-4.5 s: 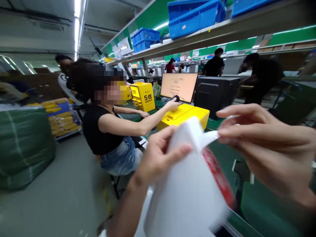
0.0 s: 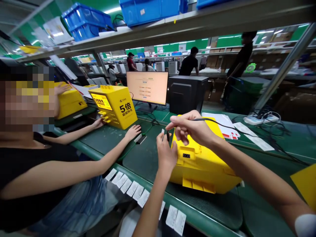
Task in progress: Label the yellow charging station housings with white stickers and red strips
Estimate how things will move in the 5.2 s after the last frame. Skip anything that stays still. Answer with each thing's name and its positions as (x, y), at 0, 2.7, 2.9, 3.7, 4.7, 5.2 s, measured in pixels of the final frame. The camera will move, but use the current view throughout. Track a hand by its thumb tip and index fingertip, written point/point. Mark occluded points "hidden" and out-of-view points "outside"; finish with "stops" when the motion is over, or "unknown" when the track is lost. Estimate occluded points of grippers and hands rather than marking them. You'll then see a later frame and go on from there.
yellow charging station housing: (203, 161) hidden (212, 136) (197, 139) stops
black power cable: (205, 119) (205, 138) stops
white printed sticker: hidden outside outside (217, 153) stops
right hand: (171, 121)/(167, 129) outside outside (213, 151)/(221, 158) stops

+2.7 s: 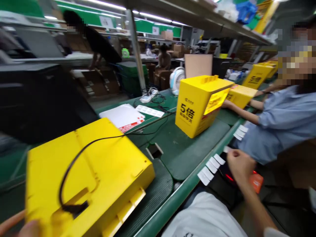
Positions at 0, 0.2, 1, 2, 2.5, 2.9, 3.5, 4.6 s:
yellow charging station housing: hidden (93, 182) (114, 173) (118, 172) (120, 172) (121, 170) (122, 170) (125, 169)
white printed sticker: (228, 150) (204, 140) (124, 171) (125, 172) (125, 172) (122, 173) (122, 173) (125, 172)
right hand: (233, 149)/(233, 153) (192, 146)/(196, 144) (119, 174)/(132, 171) (119, 174)/(133, 171) (119, 174)/(132, 172) (118, 178)/(127, 173) (120, 177)/(127, 174) (126, 165)/(134, 154)

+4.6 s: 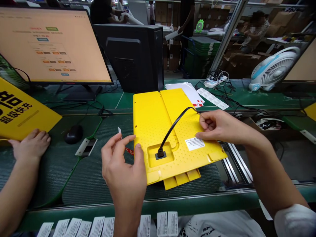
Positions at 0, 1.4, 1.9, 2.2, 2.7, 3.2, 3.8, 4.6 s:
yellow charging station housing: (172, 137) hidden hidden (174, 132) (248, 144) stops
red strip label: (129, 151) hidden hidden hidden (168, 205) (277, 191) (290, 97) (242, 103)

